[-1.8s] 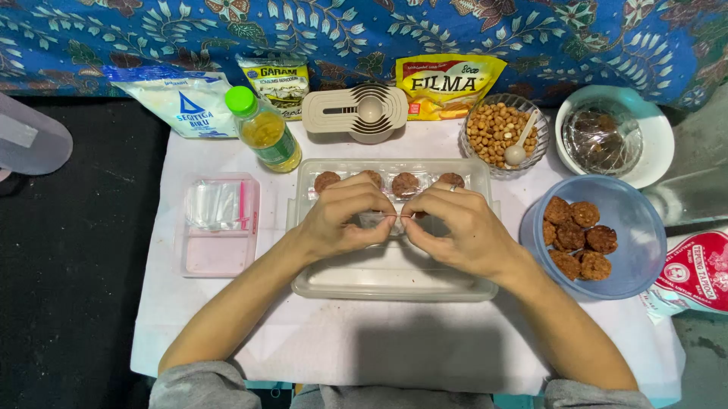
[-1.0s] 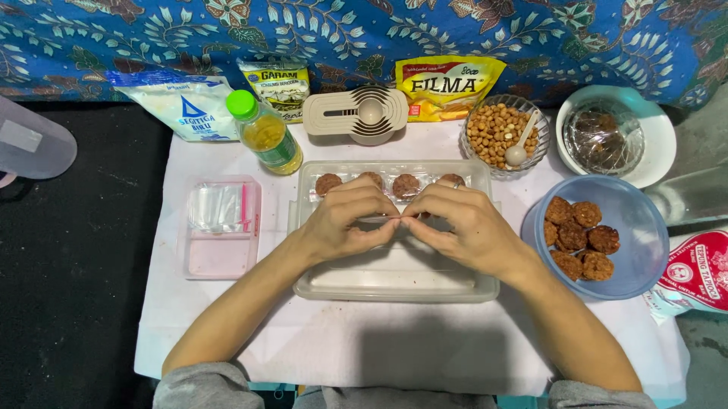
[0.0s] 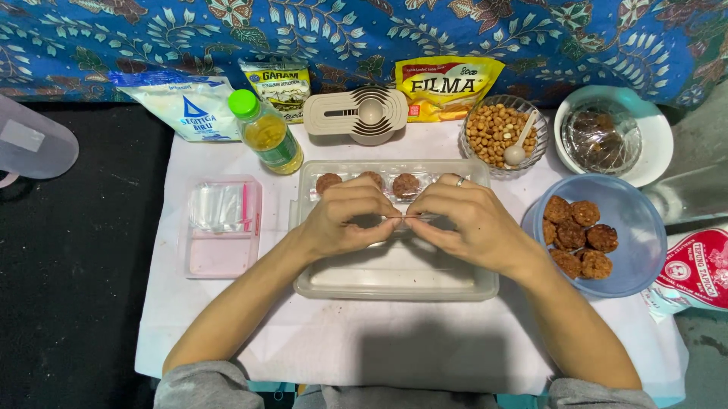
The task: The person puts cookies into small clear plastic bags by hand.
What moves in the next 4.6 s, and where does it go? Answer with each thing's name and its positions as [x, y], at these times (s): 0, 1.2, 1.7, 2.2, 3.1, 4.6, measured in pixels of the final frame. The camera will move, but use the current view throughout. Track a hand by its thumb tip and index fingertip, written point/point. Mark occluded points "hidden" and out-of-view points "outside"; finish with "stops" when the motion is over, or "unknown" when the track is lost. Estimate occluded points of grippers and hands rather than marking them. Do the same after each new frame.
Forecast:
small clear zip bag with a cookie: [400, 223] [406, 225] [429, 205] [408, 227] [409, 219] [395, 231]
left hand: [401, 219]/[398, 222] [401, 224]/[399, 224] [394, 214]/[390, 218] [405, 226]/[410, 222] [391, 217]/[392, 216] [384, 214]/[380, 220]
right hand: [408, 224]/[407, 220] [416, 227]/[421, 227] [463, 208]/[463, 211] [413, 226]/[408, 227] [425, 222]/[427, 219] [397, 209]/[392, 212]

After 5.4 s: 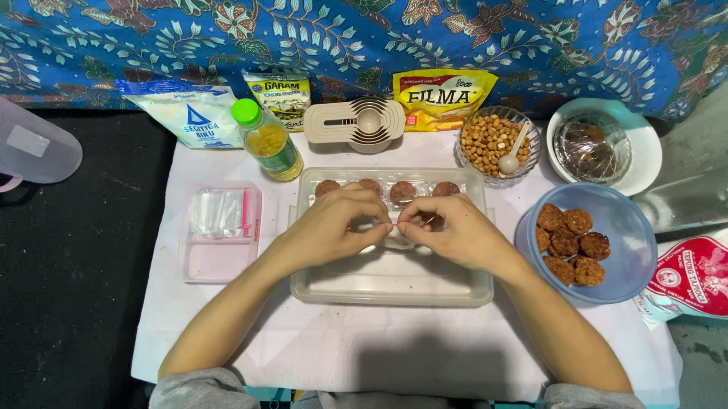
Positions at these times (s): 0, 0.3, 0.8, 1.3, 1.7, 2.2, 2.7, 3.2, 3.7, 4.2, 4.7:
small clear zip bag with a cookie: [396, 235] [397, 230] [402, 231] [407, 232] [417, 226] [410, 228] [401, 213] [391, 222] [388, 225] stops
left hand: [388, 232]/[384, 233] [387, 225]/[386, 228] [391, 229]/[392, 233] [396, 233]/[396, 232] [394, 234]/[393, 233] [411, 243]/[414, 220] [392, 224]/[390, 215] [395, 233]/[395, 224] [390, 222]/[393, 221] [386, 218]/[388, 218] [381, 209]/[386, 208]
right hand: [396, 230]/[398, 229] [402, 230]/[405, 227] [400, 233]/[400, 227] [403, 224]/[400, 223] [415, 215]/[412, 221] [410, 222]/[402, 225] [415, 212]/[411, 207] [400, 223]/[395, 222] [389, 232]/[389, 228] [388, 242]/[392, 238] [395, 245]/[397, 243]

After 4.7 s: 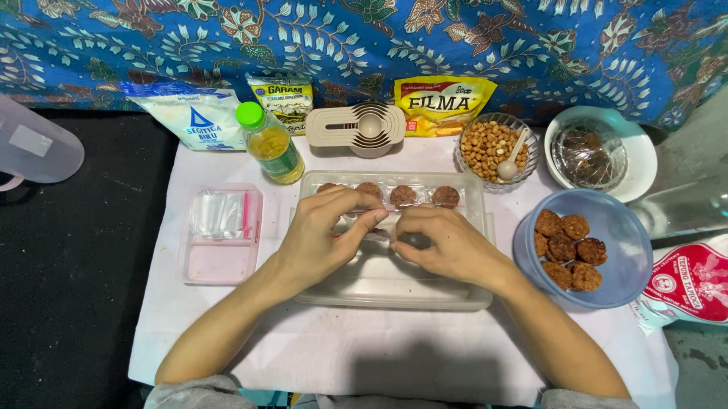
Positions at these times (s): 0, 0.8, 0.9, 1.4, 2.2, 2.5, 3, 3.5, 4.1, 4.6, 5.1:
small clear zip bag with a cookie: [383, 225] [382, 203] [385, 198] [396, 237] [385, 234] [390, 236] [397, 222] [399, 229] [403, 233] [399, 231] [388, 234]
left hand: [382, 212]/[387, 211] [359, 195]/[367, 161] [368, 213]/[368, 154] [396, 245]/[393, 240] [394, 225]/[396, 212] [389, 213]/[394, 207] [393, 218]/[398, 215] [390, 226]/[393, 223] [391, 230]/[394, 228] [390, 232]/[397, 230] [382, 228]/[386, 227]
right hand: [395, 248]/[397, 246] [409, 222]/[409, 218] [411, 222]/[411, 218] [402, 239]/[398, 235] [408, 218]/[403, 207] [407, 219]/[401, 202] [409, 215]/[405, 209] [405, 225]/[401, 223] [406, 223]/[400, 217] [401, 235]/[393, 222] [411, 227]/[404, 228]

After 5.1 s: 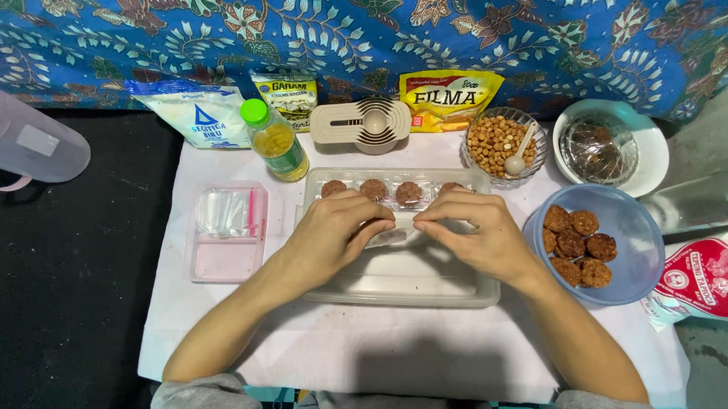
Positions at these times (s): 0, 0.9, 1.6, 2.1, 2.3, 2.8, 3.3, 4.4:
small clear zip bag with a cookie: [395, 231] [406, 234] [407, 220] [405, 211] [403, 203] [403, 206] [411, 227] [398, 201]
left hand: [388, 224]/[393, 223] [403, 239]/[406, 226] [393, 219]/[397, 199] [398, 227]/[406, 190] [399, 223]/[399, 176] [400, 218]/[398, 175] [417, 240]/[418, 226] [399, 192]/[402, 194]
right hand: [418, 224]/[411, 224] [411, 232]/[404, 230] [428, 214]/[419, 212] [412, 237]/[414, 175] [408, 228]/[408, 182] [414, 223]/[415, 173] [416, 224]/[411, 203] [404, 194]/[397, 186]

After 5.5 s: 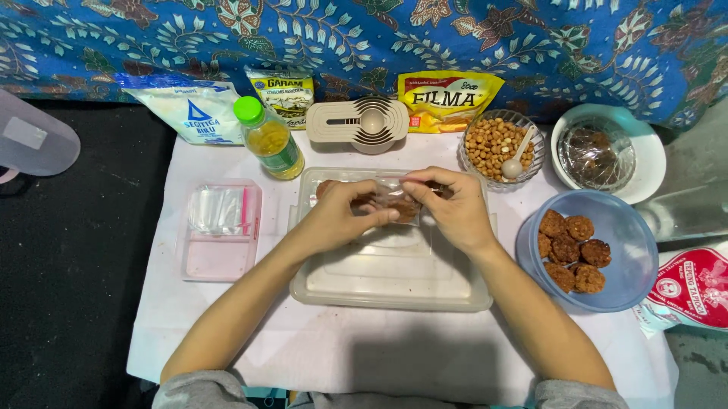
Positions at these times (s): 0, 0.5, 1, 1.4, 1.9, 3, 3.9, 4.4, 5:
small clear zip bag with a cookie: [398, 204] [386, 175] [391, 211] [391, 212] [390, 214] [392, 206] [391, 211] [392, 209] [395, 197]
left hand: [402, 220]/[399, 200] [384, 193]/[382, 178] [400, 211]/[399, 202] [390, 205]/[392, 197] [391, 207]/[392, 204] [385, 200]/[385, 197] [393, 203]/[393, 202] [391, 201]/[391, 200] [382, 195]/[381, 195]
right hand: [405, 181]/[401, 176] [401, 202]/[406, 165] [394, 196]/[390, 193] [391, 202]/[389, 192] [389, 212]/[388, 204] [400, 197]/[397, 191] [395, 203]/[390, 200] [396, 203]/[394, 200] [409, 194]/[408, 192]

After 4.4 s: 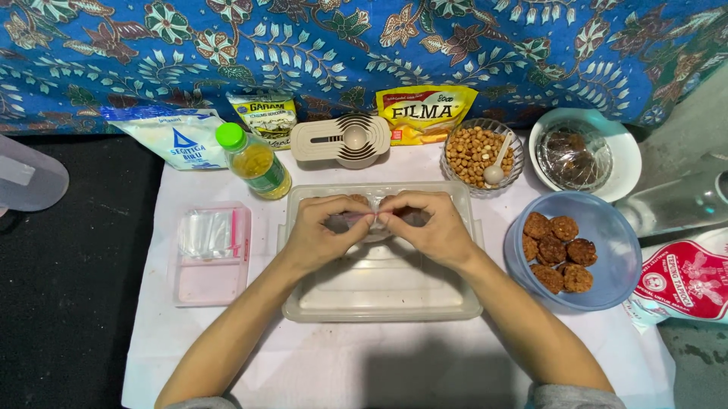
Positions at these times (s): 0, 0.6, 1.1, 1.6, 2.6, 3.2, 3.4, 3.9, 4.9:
small clear zip bag with a cookie: [375, 224] [378, 212] [374, 225] [379, 209] [378, 226] [400, 214] [407, 214] [380, 230] [371, 226]
left hand: [374, 217]/[374, 216] [365, 211]/[364, 211] [374, 215]/[374, 217] [368, 208]/[368, 210] [376, 220]/[375, 219] [380, 227]/[383, 226] [380, 232]/[383, 229] [378, 225]/[380, 226] [372, 220]/[370, 221]
right hand: [379, 218]/[377, 215] [391, 208]/[391, 206] [378, 219]/[377, 219] [390, 213]/[389, 191] [379, 218]/[378, 217] [401, 198]/[402, 200] [404, 196]/[406, 200] [379, 217]/[374, 212] [372, 227]/[369, 226]

